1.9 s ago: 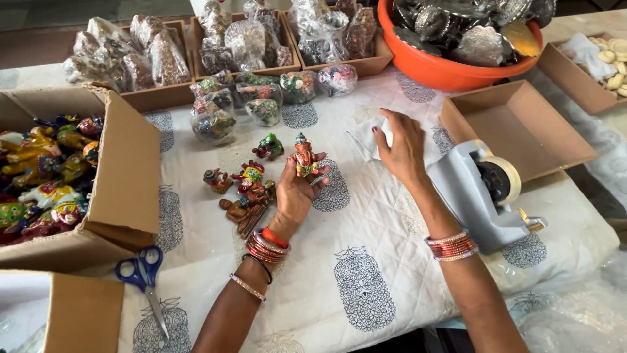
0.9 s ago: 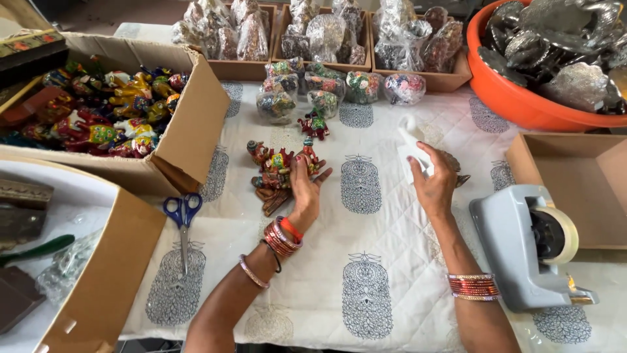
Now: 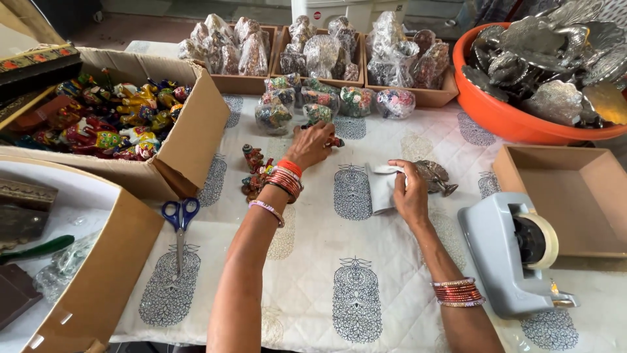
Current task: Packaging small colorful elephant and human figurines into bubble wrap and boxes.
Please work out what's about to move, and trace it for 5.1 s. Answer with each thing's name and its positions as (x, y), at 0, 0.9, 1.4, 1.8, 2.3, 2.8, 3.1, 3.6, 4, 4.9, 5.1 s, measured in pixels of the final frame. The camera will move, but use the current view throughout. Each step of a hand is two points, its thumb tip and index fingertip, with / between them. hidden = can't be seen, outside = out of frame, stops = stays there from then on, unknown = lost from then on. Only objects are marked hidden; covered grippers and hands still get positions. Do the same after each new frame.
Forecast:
orange Ganesha figurine: (333, 142) (357, 153) (364, 169) (362, 179) (367, 166) (359, 158) (361, 166) (365, 167) (371, 173) (380, 171) (381, 167)
white wiping cloth: (383, 186) (385, 181) (391, 167) (376, 158) (365, 168) (364, 175) (387, 170) (375, 178) (386, 182) (400, 177) (393, 183)
green elephant figurine: (310, 127) (284, 151) stops
left hand: (331, 148)/(330, 133) (336, 150)/(361, 144) (352, 158)/(373, 158) (353, 161)/(370, 165) (350, 164)/(368, 162) (343, 155)/(362, 150) (346, 158)/(364, 153) (351, 164)/(370, 160) (355, 166)/(374, 163) (369, 171)/(382, 156) (373, 174)/(382, 154)
right hand: (400, 174)/(392, 163) (386, 179)/(393, 159) (406, 176)/(403, 166) (377, 180)/(374, 167) (364, 191)/(354, 180) (372, 191)/(358, 180) (402, 183)/(402, 163) (375, 189)/(366, 177) (382, 186)/(384, 180) (406, 174)/(407, 165) (391, 181)/(393, 176)

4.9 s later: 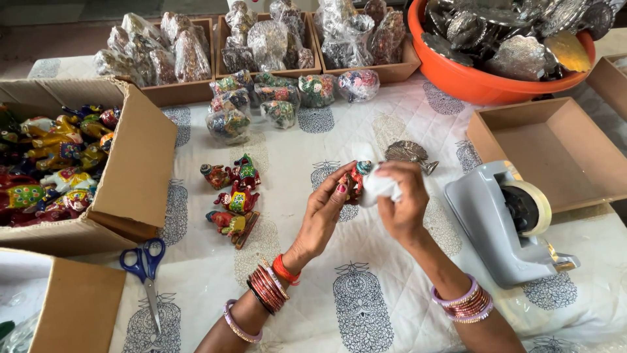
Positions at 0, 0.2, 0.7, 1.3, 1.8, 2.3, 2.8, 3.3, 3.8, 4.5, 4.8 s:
orange Ganesha figurine: (356, 182) (355, 178) (349, 177) (347, 175) (330, 162) (332, 169) (333, 167) (333, 168) (326, 163) (307, 154) (337, 168)
white wiping cloth: (378, 183) (372, 192) (378, 183) (379, 178) (357, 203) (357, 189) (353, 194) (355, 182) (344, 188) (342, 188) (392, 151)
left hand: (344, 186)/(354, 165) (349, 189)/(354, 163) (351, 193)/(346, 164) (353, 197)/(346, 160) (327, 177)/(326, 153) (330, 183)/(327, 158) (328, 181)/(329, 158) (326, 179)/(335, 171) (321, 178)/(327, 169) (301, 165)/(305, 156) (322, 177)/(338, 173)
right hand: (383, 179)/(384, 170) (369, 191)/(371, 186) (381, 178)/(376, 170) (378, 178)/(373, 170) (363, 212)/(354, 203) (359, 193)/(355, 179) (355, 189)/(349, 176) (369, 191)/(359, 169) (341, 194)/(338, 178) (347, 209)/(334, 191) (390, 169)/(393, 158)

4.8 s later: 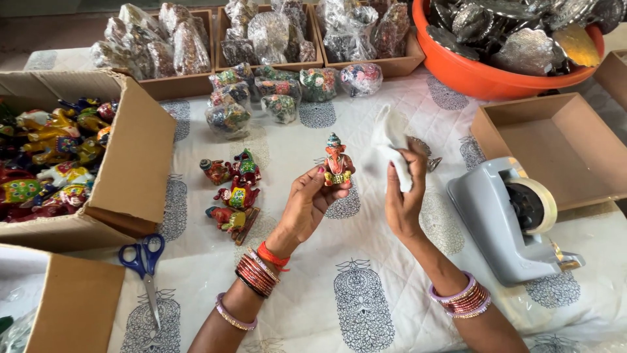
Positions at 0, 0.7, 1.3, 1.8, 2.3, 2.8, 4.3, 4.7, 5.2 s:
white wiping cloth: (393, 145) (360, 171) (359, 188) (364, 189) (361, 190) (366, 190) (356, 185) (360, 200) (357, 199)
left hand: (322, 172)/(339, 167) (315, 166)/(338, 158) (320, 172)/(336, 158) (320, 171)/(337, 159) (316, 169)/(337, 158) (318, 170)/(336, 159) (312, 168)/(320, 149) (322, 171)/(332, 157) (333, 185)/(332, 163)
right hand: (391, 163)/(394, 151) (362, 181)/(356, 168) (358, 180)/(359, 168) (360, 180)/(358, 170) (358, 183)/(357, 175) (365, 178)/(361, 170) (354, 187)/(349, 170) (355, 188)/(360, 173) (354, 189)/(356, 176)

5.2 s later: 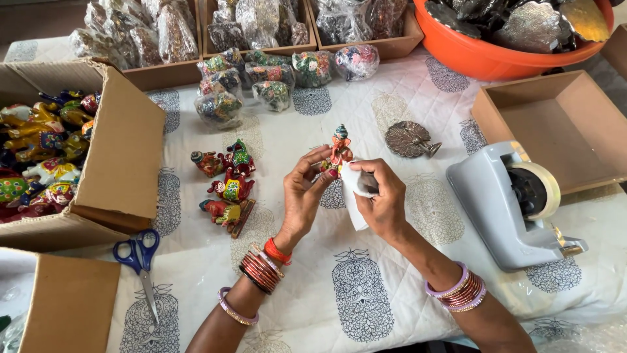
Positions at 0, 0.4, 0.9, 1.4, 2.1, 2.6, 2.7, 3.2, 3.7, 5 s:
orange Ganesha figurine: (339, 151) (332, 150) (333, 148) (332, 151) (334, 145) (333, 151) (334, 152) (335, 150) (326, 150) (344, 164)
white wiping cloth: (358, 189) (356, 180) (348, 184) (359, 178) (352, 177) (352, 177) (345, 182) (354, 173) (353, 178) (358, 165)
left hand: (333, 175)/(332, 152) (332, 172)/(326, 153) (329, 170)/(326, 153) (330, 171)/(326, 153) (313, 160)/(326, 147) (329, 169)/(329, 154) (326, 167)/(327, 150) (327, 169)/(330, 153) (328, 169)/(322, 155) (341, 179)/(342, 164)
right hand: (354, 179)/(356, 166) (352, 177)/(355, 164) (348, 184)/(349, 174) (351, 179)/(354, 165) (343, 187)/(343, 171) (347, 185)/(344, 170) (342, 188)/(341, 175) (346, 180)/(345, 165) (350, 182)/(348, 168) (362, 175)/(356, 162)

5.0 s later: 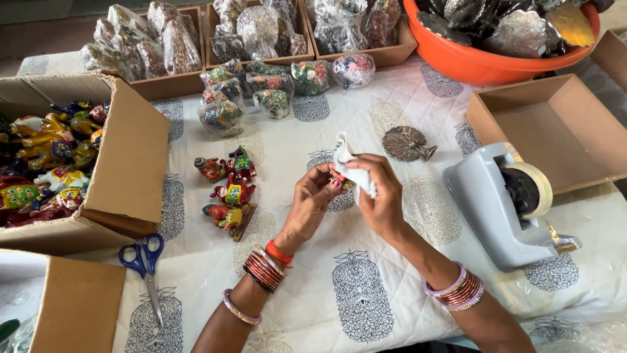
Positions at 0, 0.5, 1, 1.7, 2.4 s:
orange Ganesha figurine: (341, 169) (339, 169) (329, 162) (325, 157) (322, 156)
white wiping cloth: (354, 170) (349, 172) (349, 177) (348, 186) (344, 182)
left hand: (338, 184)/(339, 169) (337, 184)/(338, 167) (326, 177)/(327, 165) (320, 173)/(325, 161) (321, 174)/(321, 158)
right hand: (358, 179)/(352, 166) (354, 179)/(346, 158) (352, 180)/(345, 155) (353, 183)/(340, 165) (345, 184)/(334, 170)

